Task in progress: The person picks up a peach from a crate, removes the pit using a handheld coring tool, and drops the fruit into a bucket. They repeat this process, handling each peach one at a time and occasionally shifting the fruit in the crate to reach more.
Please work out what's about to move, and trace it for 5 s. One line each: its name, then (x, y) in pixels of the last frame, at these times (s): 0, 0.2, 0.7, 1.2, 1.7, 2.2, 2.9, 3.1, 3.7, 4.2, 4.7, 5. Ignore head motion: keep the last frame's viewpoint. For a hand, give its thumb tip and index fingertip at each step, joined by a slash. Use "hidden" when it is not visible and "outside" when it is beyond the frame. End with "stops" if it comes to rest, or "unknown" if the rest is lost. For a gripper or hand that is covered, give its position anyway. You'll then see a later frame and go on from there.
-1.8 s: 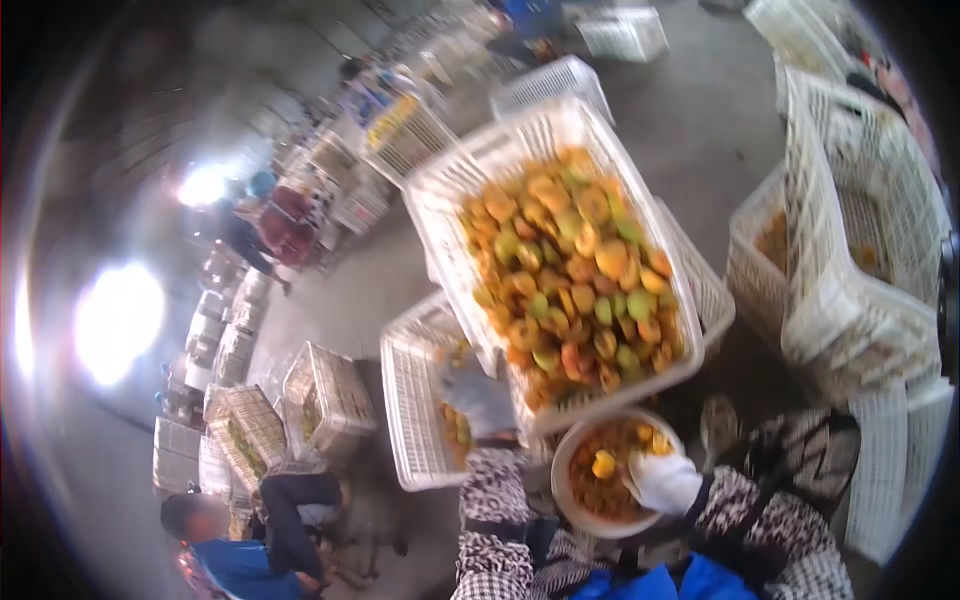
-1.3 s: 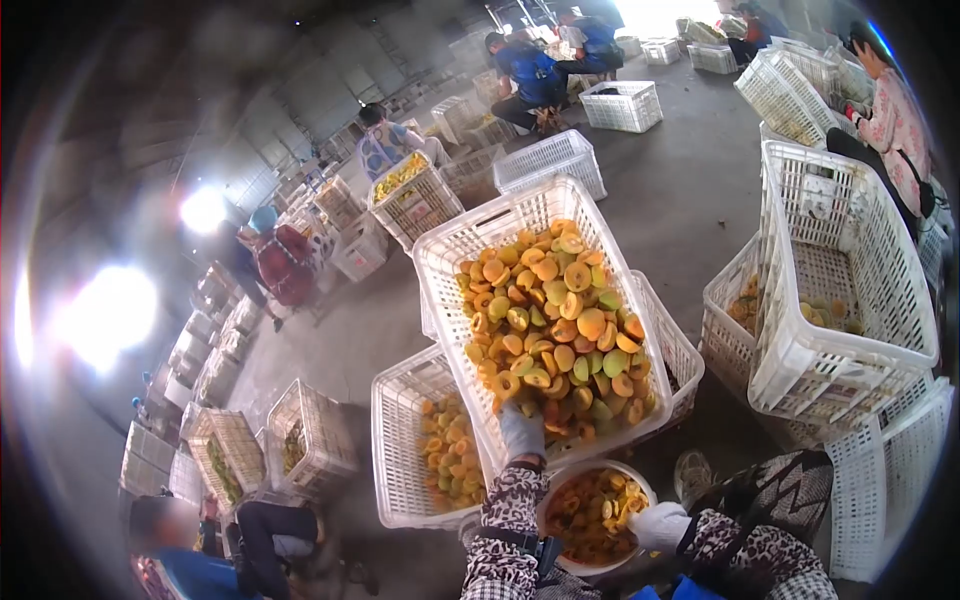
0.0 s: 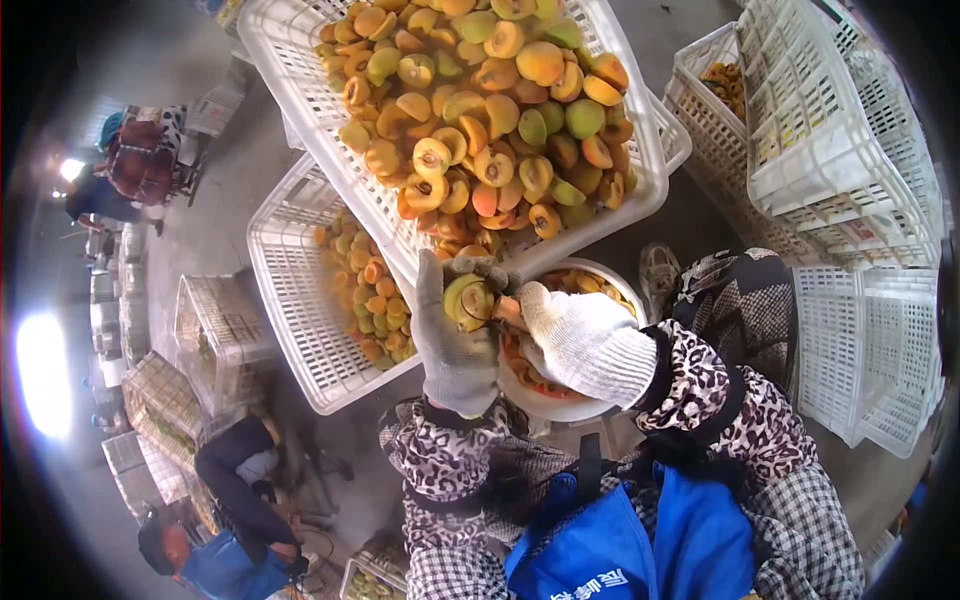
wooden-handled coring tool: (502, 307) (507, 323) (513, 332) (524, 357) (542, 327) (562, 292) (511, 303) (511, 311) (546, 371) (581, 319) (526, 307) (517, 305)
greenish-yellow peach half: (468, 301) (476, 299) (493, 305) (485, 319) hidden hidden hidden hidden hidden hidden hidden hidden
orange peach half: hidden hidden hidden hidden hidden (479, 239) (481, 286) (486, 286) (472, 309) hidden hidden hidden
yellow-orange peach half: hidden hidden hidden hidden hidden hidden (470, 211) (470, 211) (470, 211) (481, 246) (491, 280) (492, 303)
left hand: (470, 274)/(465, 255) (433, 258)/(474, 264) (458, 257)/(497, 278) (453, 272)/(474, 294) (491, 208)/(471, 195) (467, 243)/(470, 218) (434, 250)/(486, 250) (442, 248)/(490, 254) (446, 272)/(462, 269) (452, 220)/(430, 202) (418, 263)/(468, 232) (442, 286)/(485, 249)
right hand: (523, 345)/(536, 317) (525, 360)/(522, 346) (531, 374)/(528, 374) (545, 394)/(533, 382) (635, 347)/(638, 335) (570, 331)/(581, 300) (523, 339)/(535, 320) (527, 344)/(526, 324) (576, 386)/(570, 373) (598, 346)/(609, 327) (536, 347)/(548, 320) (527, 347)/(544, 316)

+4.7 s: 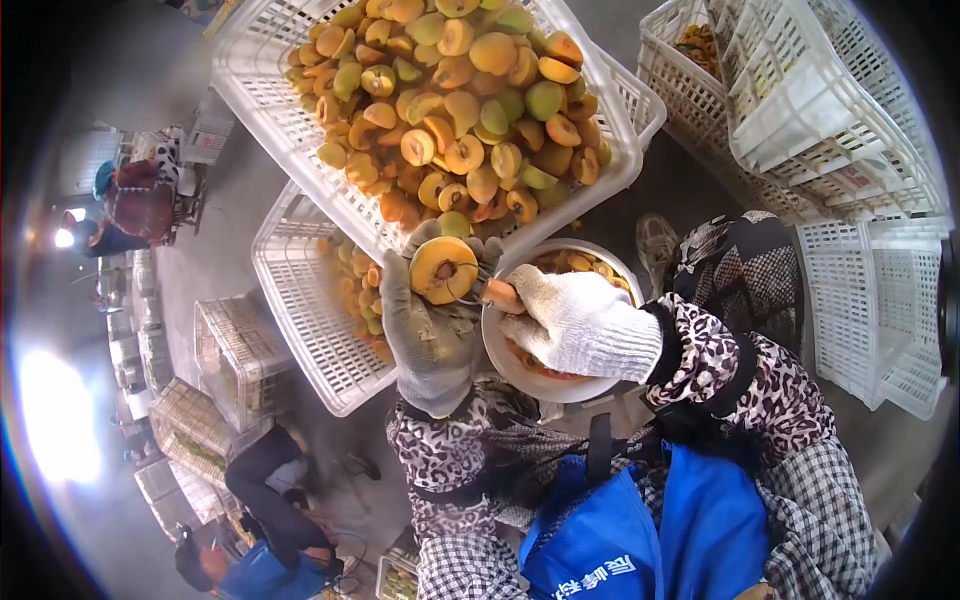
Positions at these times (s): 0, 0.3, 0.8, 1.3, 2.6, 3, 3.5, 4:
wooden-handled coring tool: (497, 292) (487, 291) (485, 301) (498, 287) (491, 333) (486, 320) (478, 303) (470, 285)
yellow-orange peach half: (444, 270) (441, 291) (447, 288) (460, 272) (456, 308) hidden hidden hidden
yellow peach half: hidden hidden hidden hidden hidden hidden (402, 265) (432, 280)
left hand: (382, 263)/(429, 228) (401, 282)/(444, 242) (449, 279)/(428, 243) (427, 262)/(447, 223) (428, 261)/(450, 270) (399, 255)/(382, 246) (386, 258)/(408, 235) (383, 261)/(422, 237)
right hand: (510, 330)/(520, 302) (501, 331)/(515, 299) (497, 326)/(500, 308) (515, 325)/(528, 304) (515, 370)/(516, 372) (599, 315)/(606, 316) (615, 327)/(618, 318) (489, 316)/(495, 279)

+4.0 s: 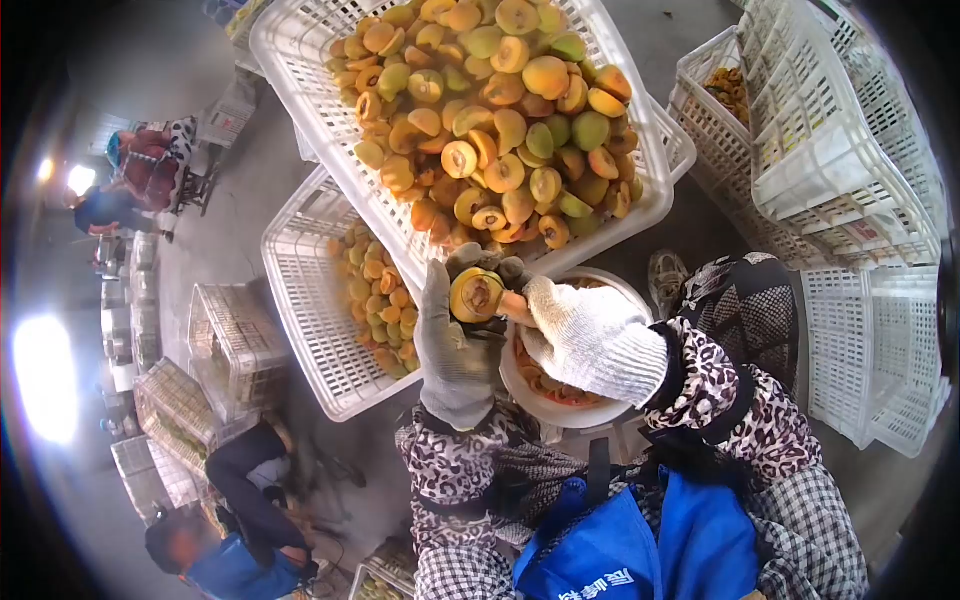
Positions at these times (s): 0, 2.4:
left hand: (427, 271)/(468, 251) (479, 240)/(476, 222)
right hand: (526, 337)/(535, 301) (644, 345)/(652, 339)

